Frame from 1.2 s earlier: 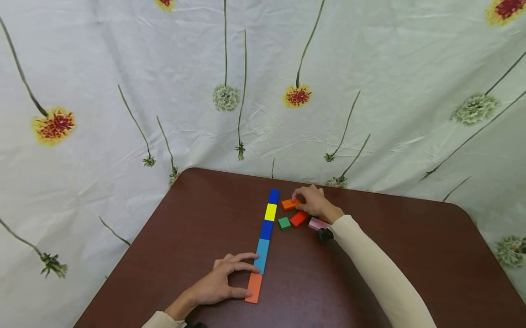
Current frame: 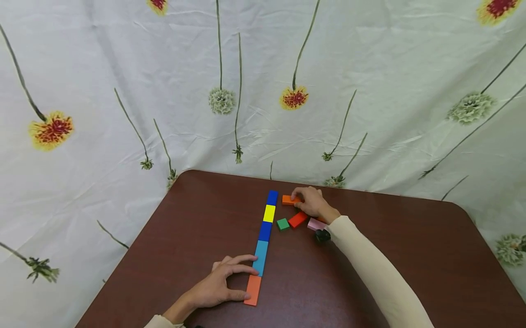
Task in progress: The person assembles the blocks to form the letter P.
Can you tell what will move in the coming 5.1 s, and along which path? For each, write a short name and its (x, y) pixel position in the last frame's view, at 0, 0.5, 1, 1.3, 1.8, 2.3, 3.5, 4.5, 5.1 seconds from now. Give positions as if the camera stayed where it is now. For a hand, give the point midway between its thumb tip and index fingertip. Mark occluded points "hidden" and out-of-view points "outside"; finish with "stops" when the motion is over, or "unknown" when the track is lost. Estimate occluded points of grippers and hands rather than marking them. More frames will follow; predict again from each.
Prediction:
right hand: (282, 203) (281, 198) (278, 199) (279, 198) (279, 198) (278, 196) (299, 205) (300, 206) (296, 203)

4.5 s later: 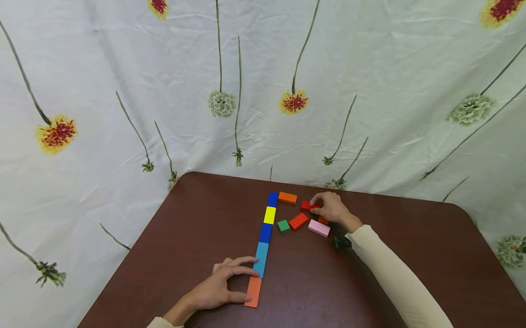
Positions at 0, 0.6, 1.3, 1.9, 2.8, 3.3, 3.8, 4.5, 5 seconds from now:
right hand: (300, 208) (296, 204) (295, 205) (295, 205) (304, 207) (311, 212) (317, 218) (314, 219) (312, 222)

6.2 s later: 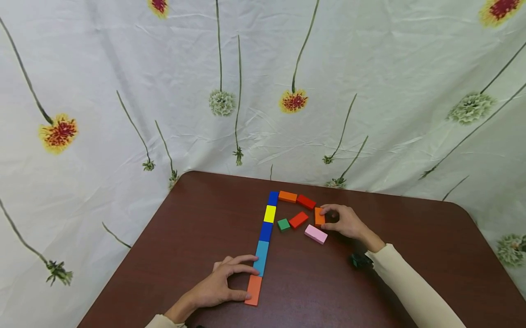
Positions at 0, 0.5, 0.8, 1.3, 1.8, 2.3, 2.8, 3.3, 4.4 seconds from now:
right hand: (310, 220) (310, 221) (310, 221) (310, 221) (310, 220) (310, 227) (309, 237) stops

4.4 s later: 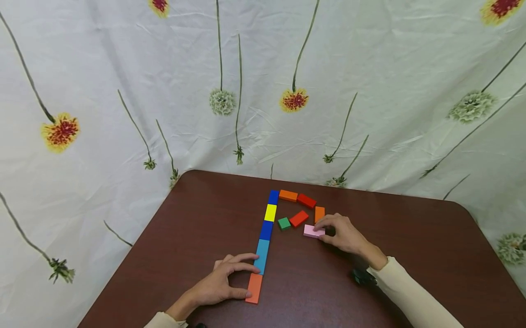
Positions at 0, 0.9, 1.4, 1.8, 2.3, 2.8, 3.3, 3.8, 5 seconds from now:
right hand: (306, 234) (306, 233) (306, 233) (303, 230) (288, 225) (279, 223) (273, 224) (271, 227) (272, 229)

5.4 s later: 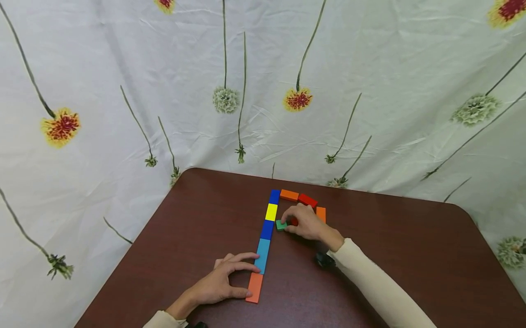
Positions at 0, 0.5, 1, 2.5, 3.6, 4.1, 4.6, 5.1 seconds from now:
right hand: (272, 226) (271, 225) (272, 223) (289, 221) (287, 222) stops

